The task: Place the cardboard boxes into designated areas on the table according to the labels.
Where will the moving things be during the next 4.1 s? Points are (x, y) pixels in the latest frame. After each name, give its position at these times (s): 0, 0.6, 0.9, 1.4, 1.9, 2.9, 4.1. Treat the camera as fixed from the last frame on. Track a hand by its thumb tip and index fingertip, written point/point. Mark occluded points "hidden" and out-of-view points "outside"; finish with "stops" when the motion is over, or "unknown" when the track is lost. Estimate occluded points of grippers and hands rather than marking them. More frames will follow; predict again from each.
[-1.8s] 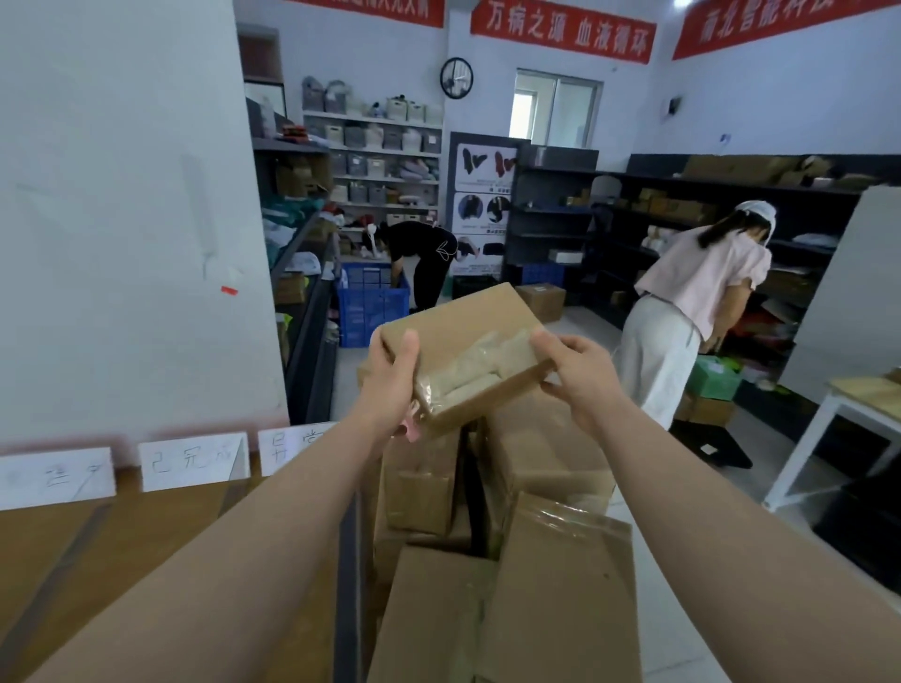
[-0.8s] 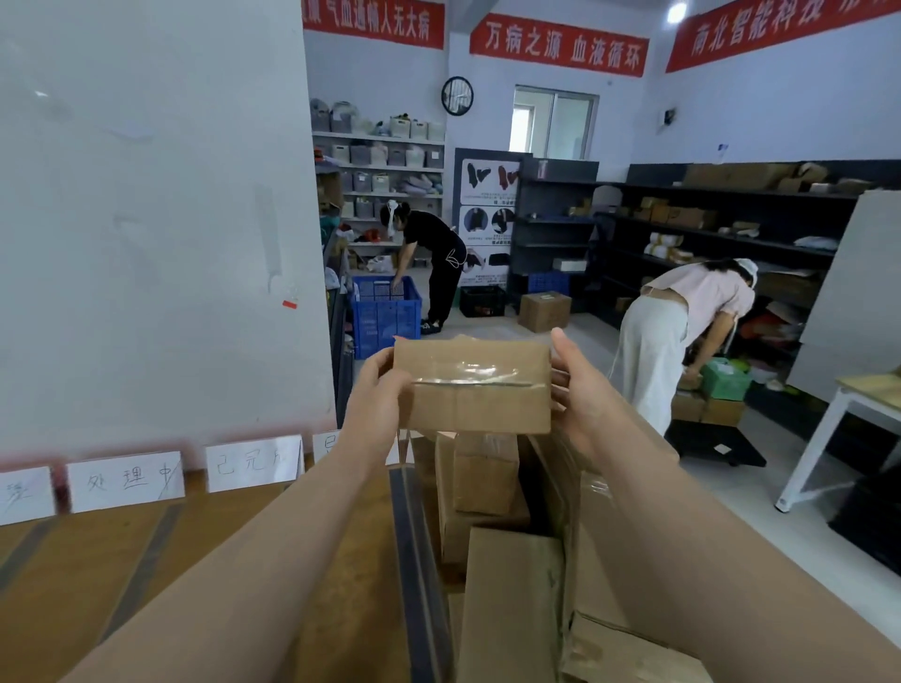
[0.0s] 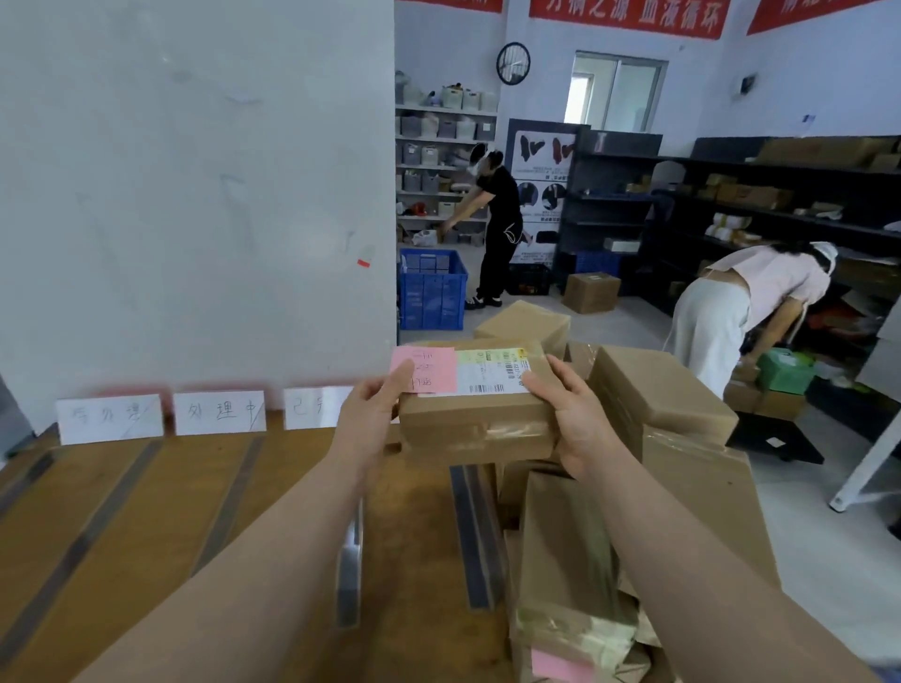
small cardboard box with pink note: (472, 399) (377, 454) (286, 507) outside outside (31, 446) (22, 444)
left hand: (412, 365)/(407, 378) (320, 457)/(296, 460) (220, 524)/(191, 542) outside outside outside/(15, 454) (7, 444)/(15, 431)
right hand: (519, 378)/(538, 356) (424, 415)/(440, 413) (314, 477)/(346, 453) (1, 517)/(52, 513) outside (74, 440)/(73, 445) (69, 436)/(100, 426)

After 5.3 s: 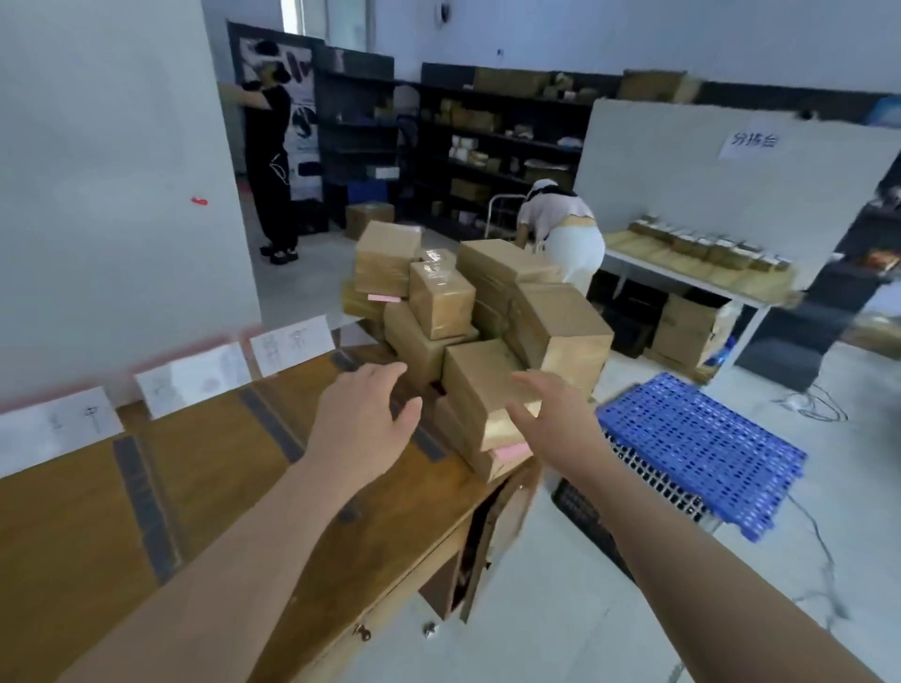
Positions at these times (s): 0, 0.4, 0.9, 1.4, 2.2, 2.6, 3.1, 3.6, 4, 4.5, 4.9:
cardboard box with green 待处理 note: (559, 334) (559, 334) (564, 328) (558, 322) (536, 308) (502, 341) (256, 488) outside outside outside outside
left hand: (421, 392)/(407, 355) (528, 325)/(512, 301) (555, 312)/(519, 301) (604, 302)/(501, 327) (503, 334)/(492, 310) (507, 330)/(452, 349) (227, 503)/(151, 540) outside outside outside outside
right hand: (507, 398)/(512, 371) (602, 327)/(610, 314) (609, 311)/(587, 311) (590, 312)/(574, 310) (560, 314)/(539, 303) (513, 329)/(487, 315) (288, 449)/(260, 429) outside outside outside outside

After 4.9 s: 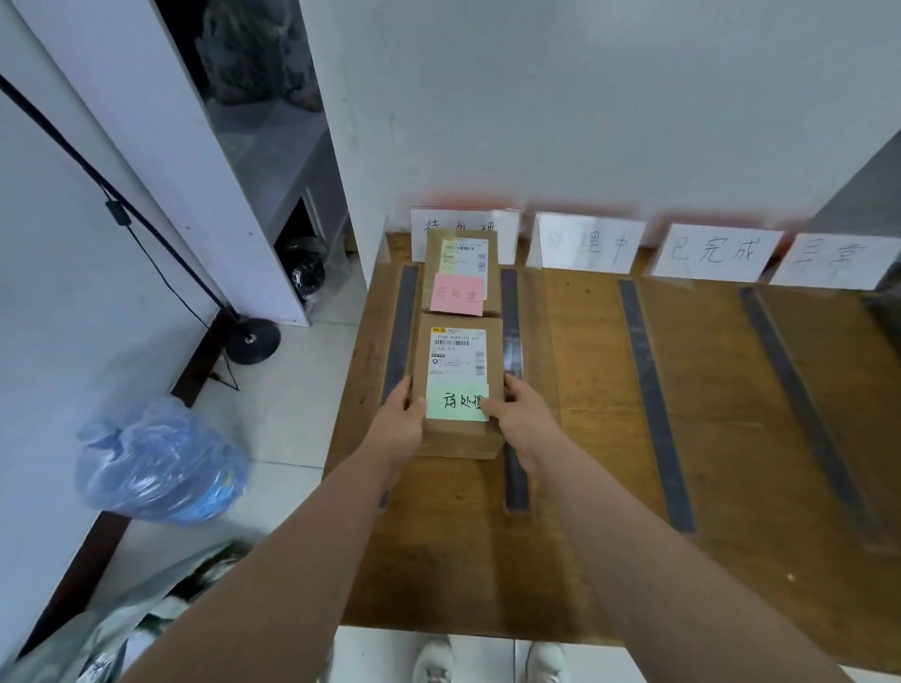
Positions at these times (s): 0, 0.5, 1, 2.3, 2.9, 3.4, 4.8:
cardboard box with green 待处理 note: (458, 384) (455, 380) (436, 379) stops
left hand: (424, 395)/(416, 375) (423, 394)/(415, 373) (564, 356)/(554, 312) outside outside outside outside
right hand: (480, 402)/(485, 375) (482, 395)/(492, 369) (634, 383)/(646, 339) outside outside outside outside

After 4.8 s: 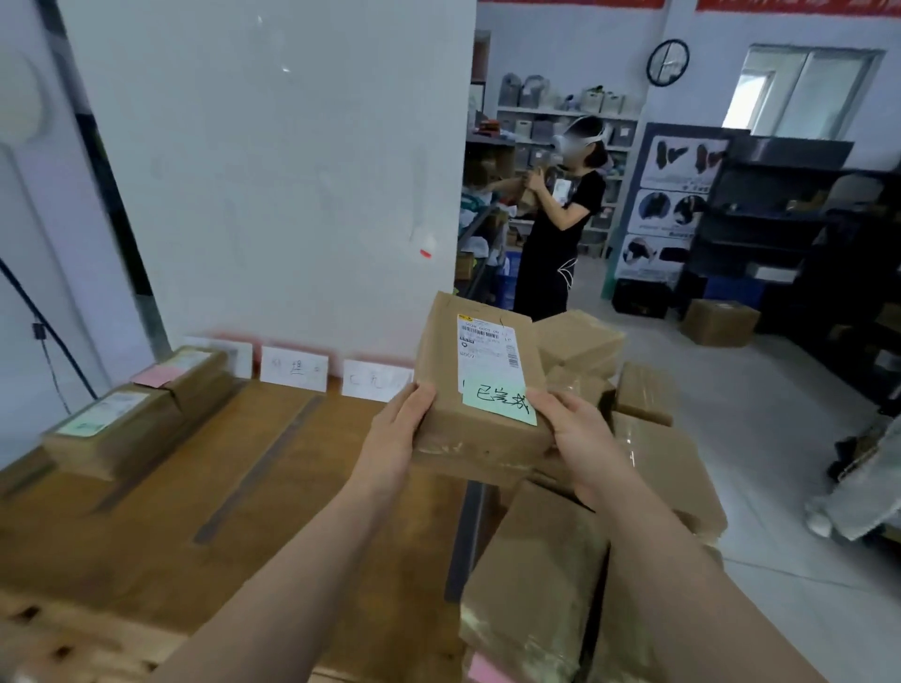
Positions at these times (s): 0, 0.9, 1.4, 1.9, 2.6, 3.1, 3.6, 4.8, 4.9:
cardboard box with green 已完成 note: (480, 387) (338, 415) (354, 412) (355, 414) (351, 405) stops
cardboard box with green 处理中 note: (631, 627) (631, 627) (631, 627) (631, 627) (631, 627) (631, 627) (650, 615) (688, 562) (675, 556)
left hand: (434, 382)/(451, 383) (272, 388)/(288, 380) (310, 393)/(310, 384) (318, 403)/(319, 393) (328, 377)/(331, 364) (388, 389)/(401, 366) (558, 527)/(569, 488) (678, 535)/(683, 545) (648, 514)/(686, 537)
right hand: (528, 387)/(520, 390) (338, 394)/(339, 396) (357, 399)/(361, 398) (363, 411)/(370, 406) (360, 387)/(373, 378) (411, 401)/(433, 386) (650, 569)/(688, 556) (774, 613)/(762, 589) (755, 603)/(725, 594)

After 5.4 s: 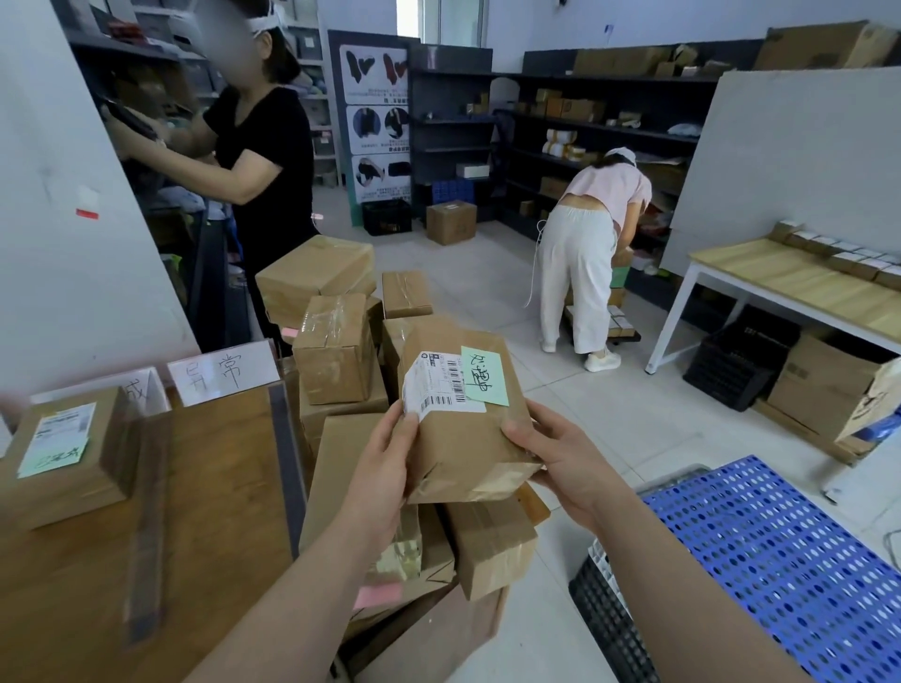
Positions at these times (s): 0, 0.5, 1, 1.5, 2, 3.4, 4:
cardboard box with green 处理中 note: (462, 415) (329, 402) outside outside outside outside outside
left hand: (415, 411)/(412, 392) (290, 403)/(297, 397) outside outside outside outside outside
right hand: (501, 423)/(500, 397) (381, 400)/(384, 377) outside/(4, 484) outside outside outside outside

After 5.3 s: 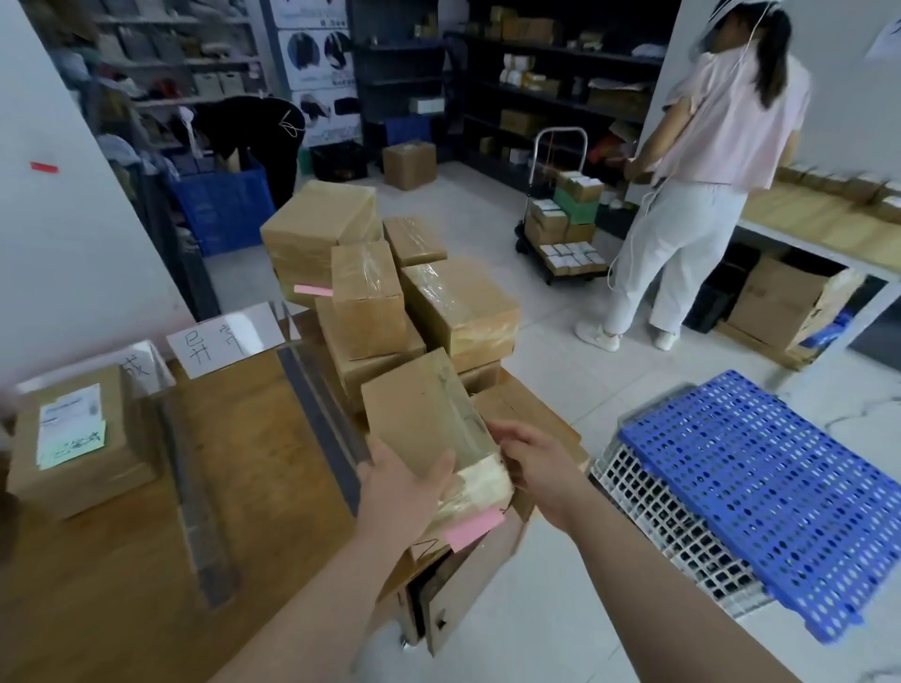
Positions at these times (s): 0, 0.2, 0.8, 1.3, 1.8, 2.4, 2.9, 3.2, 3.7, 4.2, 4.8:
larger taped cardboard box with pink note: (434, 439) (450, 438) (477, 429) (485, 430) (374, 478) outside outside outside outside outside outside
left hand: (451, 452)/(378, 430) (493, 436)/(381, 438) (441, 471)/(481, 443) (432, 484)/(427, 445) (367, 510)/(302, 498) outside outside unknown
right hand: (505, 451)/(478, 432) (510, 440)/(491, 424) (550, 436)/(525, 434) (552, 440)/(532, 399) (443, 466)/(424, 419) outside outside outside outside outside outside

